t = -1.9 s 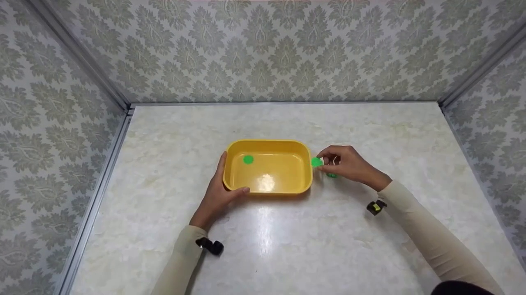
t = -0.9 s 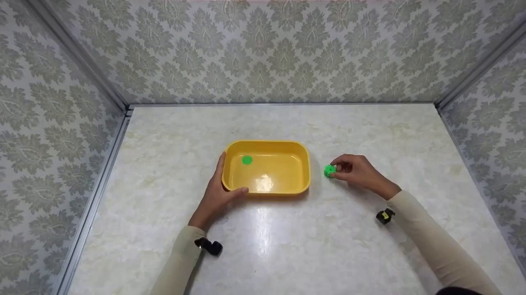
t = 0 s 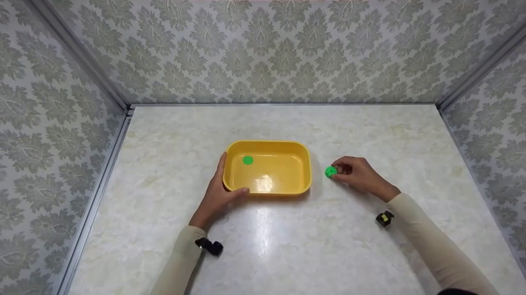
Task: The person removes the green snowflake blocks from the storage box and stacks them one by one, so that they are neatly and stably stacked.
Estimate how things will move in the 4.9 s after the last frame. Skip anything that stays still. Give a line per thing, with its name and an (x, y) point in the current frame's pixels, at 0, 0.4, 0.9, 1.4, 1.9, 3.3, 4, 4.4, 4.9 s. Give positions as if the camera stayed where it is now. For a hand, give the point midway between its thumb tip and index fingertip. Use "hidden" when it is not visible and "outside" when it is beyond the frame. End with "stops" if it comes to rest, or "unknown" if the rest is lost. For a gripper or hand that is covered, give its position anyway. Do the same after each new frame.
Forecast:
right hand: (325, 171) (327, 164) (315, 156) (293, 153) (272, 153) (242, 154) (250, 164) (245, 165) (244, 163)

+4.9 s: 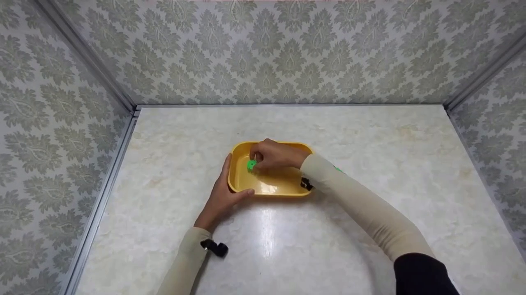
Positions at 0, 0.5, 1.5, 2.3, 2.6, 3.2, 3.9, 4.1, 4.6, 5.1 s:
green snowflake block: (251, 165) (254, 161) (276, 168) (293, 164) (301, 164) (317, 163) (334, 169) stops
right hand: (249, 164) (250, 161) (272, 167) (291, 166) (298, 166) (313, 164) (329, 170) (331, 173) stops

